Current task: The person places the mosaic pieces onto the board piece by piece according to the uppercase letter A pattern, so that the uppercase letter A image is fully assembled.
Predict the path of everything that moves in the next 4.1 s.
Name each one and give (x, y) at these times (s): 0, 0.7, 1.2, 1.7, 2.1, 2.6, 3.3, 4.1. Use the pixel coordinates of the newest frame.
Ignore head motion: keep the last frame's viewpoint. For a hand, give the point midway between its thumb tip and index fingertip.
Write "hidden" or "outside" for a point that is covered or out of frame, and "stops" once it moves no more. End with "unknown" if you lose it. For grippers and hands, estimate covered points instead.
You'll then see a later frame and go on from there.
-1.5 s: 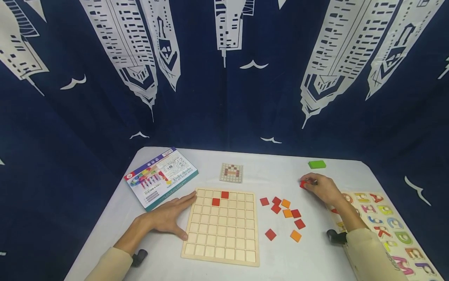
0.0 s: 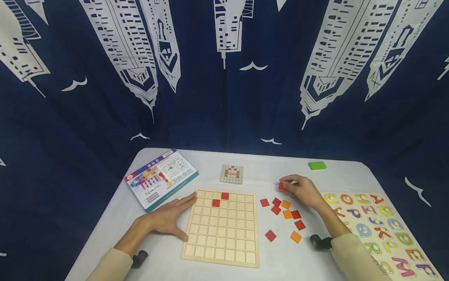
red square mosaic tile: (282, 187) (269, 190) (258, 194) (245, 198) (237, 202) (233, 203) stops
right hand: (287, 183) (273, 187) (263, 192) (250, 196) (242, 199) (239, 200) stops

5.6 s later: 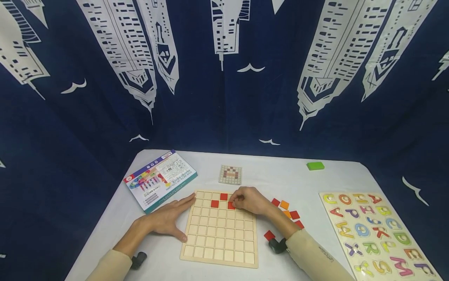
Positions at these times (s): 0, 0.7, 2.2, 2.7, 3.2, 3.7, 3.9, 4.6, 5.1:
red square mosaic tile: (269, 236) (269, 236) (268, 236) (266, 232) (265, 234) (262, 233) (259, 231) (243, 228) (234, 227)
right hand: (237, 203) (245, 205) (272, 237) (270, 234) (269, 233) (265, 231) (262, 230) (245, 226) (238, 224)

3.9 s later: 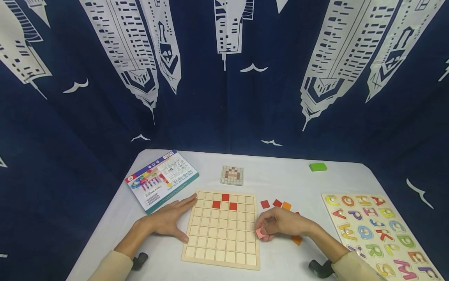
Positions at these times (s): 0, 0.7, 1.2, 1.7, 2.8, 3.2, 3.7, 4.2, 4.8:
red square mosaic tile: (261, 233) (245, 229) (235, 228) (223, 222) (210, 210) (208, 211) stops
right hand: (264, 231) (247, 228) (239, 226) (228, 219) (215, 207) (213, 210) stops

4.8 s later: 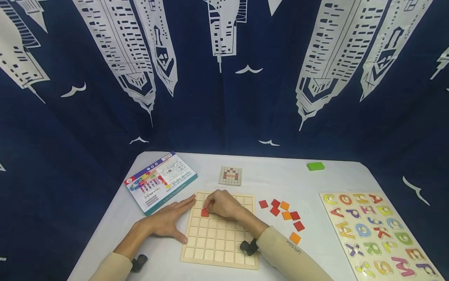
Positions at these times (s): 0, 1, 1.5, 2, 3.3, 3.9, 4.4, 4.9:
right hand: (211, 211) (211, 210) (225, 207) (244, 203) (268, 201) stops

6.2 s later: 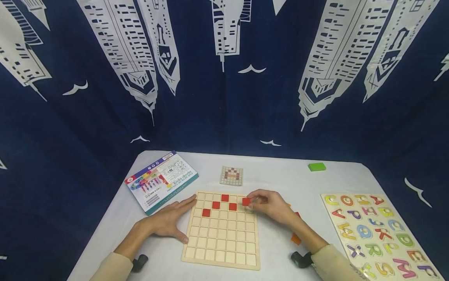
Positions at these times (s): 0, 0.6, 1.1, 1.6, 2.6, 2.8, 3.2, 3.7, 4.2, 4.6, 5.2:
red square mosaic tile: (246, 201) (226, 210) (213, 217) (211, 221) (207, 222) stops
right hand: (253, 203) (232, 211) (220, 218) (216, 221) (213, 223) (213, 223) (212, 223) (212, 224) (212, 222) (216, 221) (234, 219)

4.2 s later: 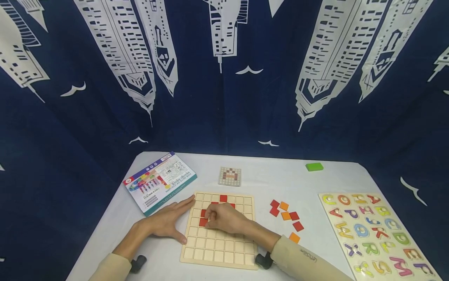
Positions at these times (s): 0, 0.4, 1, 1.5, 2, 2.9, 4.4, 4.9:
red square mosaic tile: (274, 204) (274, 204) (274, 204) (274, 204) (274, 204) (273, 202) (267, 201) (259, 202)
right hand: (211, 223) (214, 222) (232, 219) (263, 209) (276, 200) (277, 203) (271, 201) (262, 202)

